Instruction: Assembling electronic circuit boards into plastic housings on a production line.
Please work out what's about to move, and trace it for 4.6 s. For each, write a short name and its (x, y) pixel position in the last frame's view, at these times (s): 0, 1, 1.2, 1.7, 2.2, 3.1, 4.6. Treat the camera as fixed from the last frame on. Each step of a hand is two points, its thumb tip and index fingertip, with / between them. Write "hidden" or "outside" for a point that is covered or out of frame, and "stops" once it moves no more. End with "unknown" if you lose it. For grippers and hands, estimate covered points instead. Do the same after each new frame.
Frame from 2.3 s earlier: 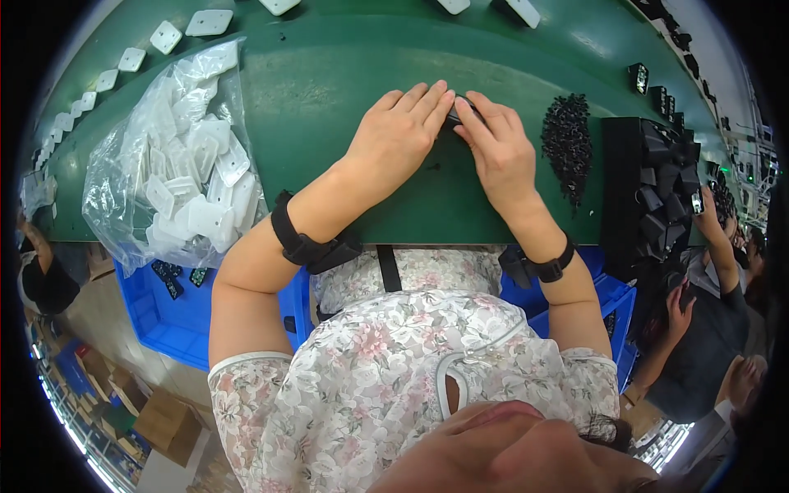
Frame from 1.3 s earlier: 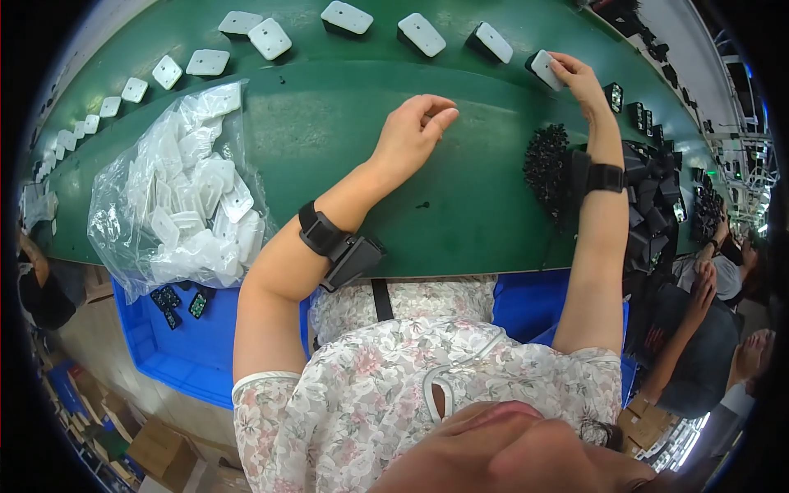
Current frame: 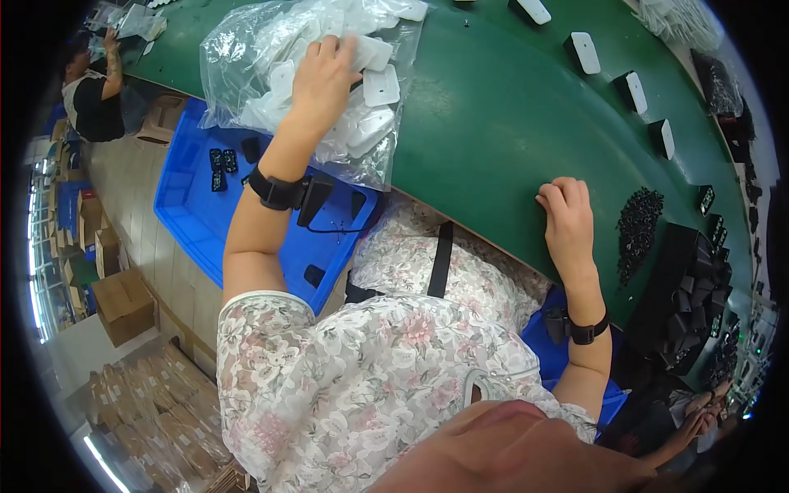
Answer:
white plastic cover: (367, 53) (570, 162) (569, 151) (576, 157) (583, 157) (529, 139) hidden
small black pin: hidden (576, 159) (571, 161) (567, 162) (573, 162) (530, 130) hidden
left hand: (351, 74)/(355, 38) (567, 165)/(578, 145) (560, 159)/(565, 136) (558, 167)/(562, 158) (569, 156)/(571, 157) (535, 108)/(537, 106) (525, 143)/(571, 148)
right hand: (544, 196)/(546, 189) (587, 160)/(588, 157) (578, 167)/(583, 167) (573, 173)/(575, 173) (581, 170)/(595, 164) (710, 180)/(721, 188) (571, 192)/(585, 165)

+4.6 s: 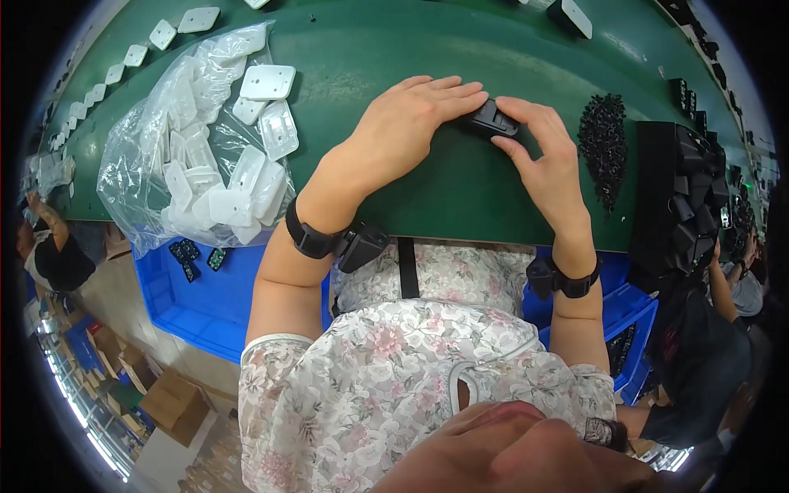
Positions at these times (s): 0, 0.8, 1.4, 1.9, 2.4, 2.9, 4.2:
white plastic cover: hidden (516, 98) (630, 44) (608, 37) (603, 27) stops
black plastic housing: (489, 118) (508, 77) (615, 33) (595, 35) (589, 30) stops
white plastic cover: (268, 83) (268, 83) (268, 83) (268, 83) (268, 83) (274, 73) (492, 102)
left hand: (432, 111)/(483, 93) (487, 100)/(485, 76) (526, 100)/(513, 83) (534, 113)/(523, 97) (339, 90)/(346, 71) (245, 95)/(268, 61) (467, 101)/(483, 87)
right hand: (504, 138)/(506, 105) (519, 97)/(517, 66) (617, 39)/(614, 19) (608, 31)/(605, 24) (610, 152)/(617, 132) (603, 139)/(612, 141) (556, 83)/(561, 82)

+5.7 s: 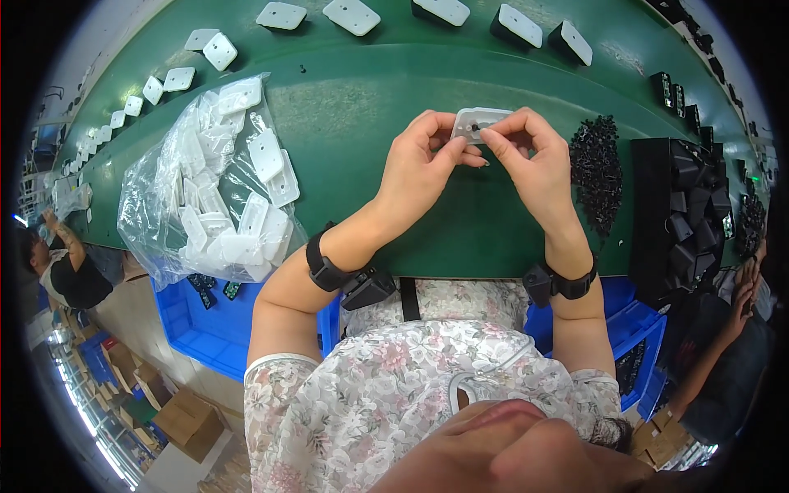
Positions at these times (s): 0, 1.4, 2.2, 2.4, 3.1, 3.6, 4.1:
white plastic cover: (482, 124) (472, 119) (485, 138) (490, 145) (422, 126) (423, 115) (457, 132)
black plastic housing: hidden hidden hidden hidden hidden (684, 139) (518, 190)
small black pin: (475, 127) (464, 119) hidden hidden (404, 114) (406, 107) (447, 120)
right hand: (487, 134)/(495, 135) (478, 130)/(491, 107) (481, 142)/(489, 122) (481, 148)/(486, 132) (608, 128)/(619, 93) (689, 154)/(688, 124) (526, 187)/(529, 163)

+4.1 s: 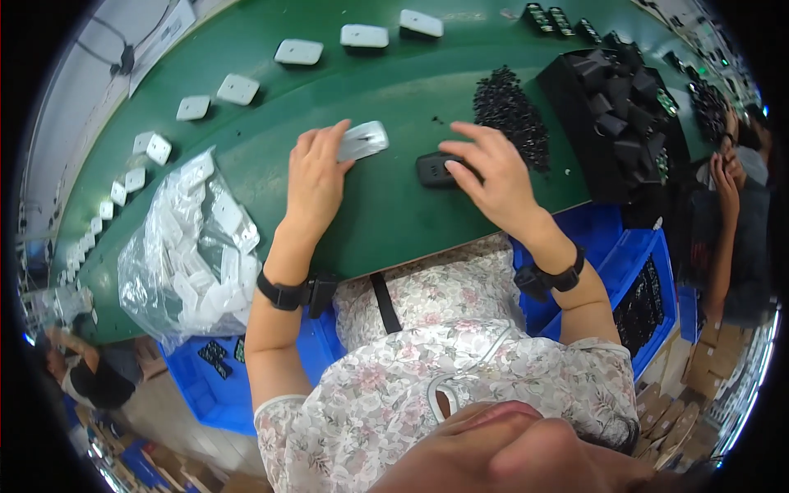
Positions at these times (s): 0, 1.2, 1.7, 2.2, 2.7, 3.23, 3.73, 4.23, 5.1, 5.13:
white plastic cover: (362, 141) hidden (348, 116) (434, 5) (425, 15) stops
black plastic housing: (439, 170) (366, 155) (395, 93) (400, 57) (404, 23) stops
white plastic cover: (300, 52) (300, 52) (300, 52) (300, 52) (300, 52) (284, 63) (299, 119) (323, 128) (336, 184) (336, 187)
black plastic housing: (297, 65) (297, 65) (297, 65) (297, 65) (299, 74) (302, 85) (306, 98) (312, 126) (339, 161) (340, 163)
left hand: (347, 158)/(348, 118) (369, 187)/(379, 142) (417, 121)/(419, 110) (362, 90)/(353, 75) (296, 49)/(265, 50) (295, 58)/(274, 52) (326, 119)/(306, 93) (352, 150)/(319, 96) (325, 185)/(340, 154) (328, 191)/(340, 157)
right hand: (458, 168)/(450, 144) (415, 158)/(395, 135) (419, 106)/(430, 66) (477, 18)/(471, 0) (492, 6)/outside (348, 56)/(344, 37) (335, 113)/(324, 88) (356, 112)/(343, 98) (378, 164)/(345, 130) (378, 167)/(345, 134)

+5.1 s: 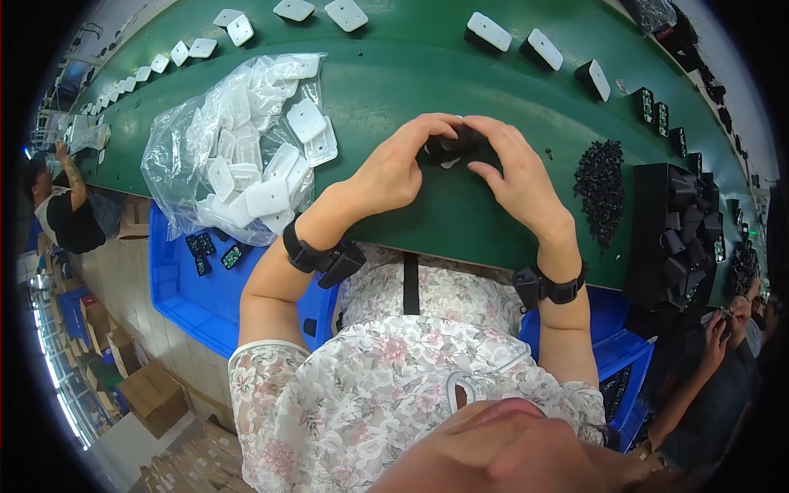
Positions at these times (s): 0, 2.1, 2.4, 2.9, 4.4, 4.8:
white plastic cover: (450, 161) (502, 124) (507, 131) (507, 126) (440, 103) (453, 104)
black plastic housing: (456, 142) (543, 119) (543, 119) (543, 119) (543, 119) (557, 125)
small black pin: hidden hidden (498, 140) (497, 139) hidden (450, 95)
left hand: (423, 158)/(457, 136) (491, 136)/(506, 128) (491, 146)/(503, 134) (492, 142)/(493, 138) (442, 86)/(419, 67) (450, 118)/(446, 76)
right hand: (479, 163)/(471, 119) (509, 139)/(514, 126) (510, 148)/(514, 143) (505, 145)/(512, 144) (559, 102)/(551, 83) (576, 137)/(566, 110)

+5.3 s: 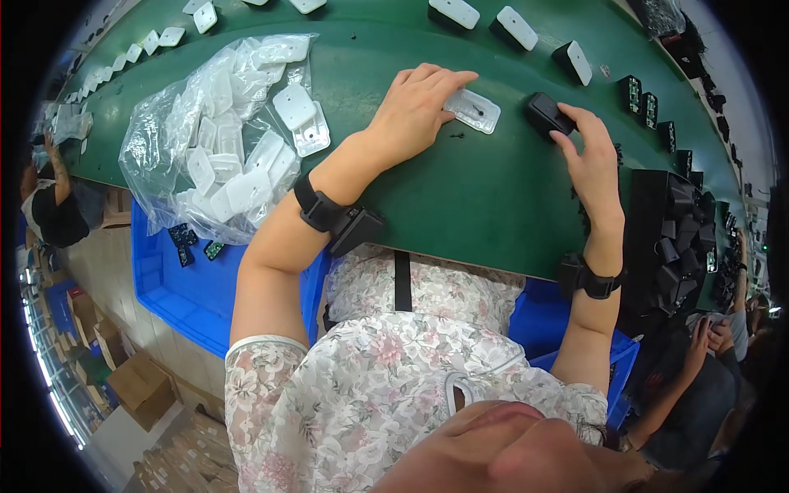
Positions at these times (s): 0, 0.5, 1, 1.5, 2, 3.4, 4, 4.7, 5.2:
white plastic cover: (472, 110) (466, 120) (469, 102) (472, 85) (482, 84) outside outside stops
black plastic housing: (550, 115) (477, 104) (471, 112) (466, 67) hidden hidden hidden (311, 7) (311, 7)
white plastic cover: (295, 106) (295, 106) (295, 106) (295, 106) (295, 106) (295, 106) (295, 106) (314, 50) (530, 120)
small black pin: (457, 136) (457, 136) (457, 136) (457, 136) (457, 136) hidden hidden (497, 118) (542, 119)
left hand: (447, 110)/(473, 77) (425, 98)/(471, 78) (429, 118)/(469, 97) (459, 93)/(452, 73) (474, 98)/(467, 86) outside/(360, 4) (249, 69)/(234, 80) (318, 62)/(316, 52) (532, 128)/(529, 117)
right hand: (560, 133)/(567, 103) (497, 121)/(496, 89) (491, 132)/(486, 101) (503, 81)/(494, 61) (494, 80)/(493, 57) (449, 139)/(452, 128) (484, 116)/(486, 115) (509, 105)/(506, 106) (554, 109)/(550, 115)

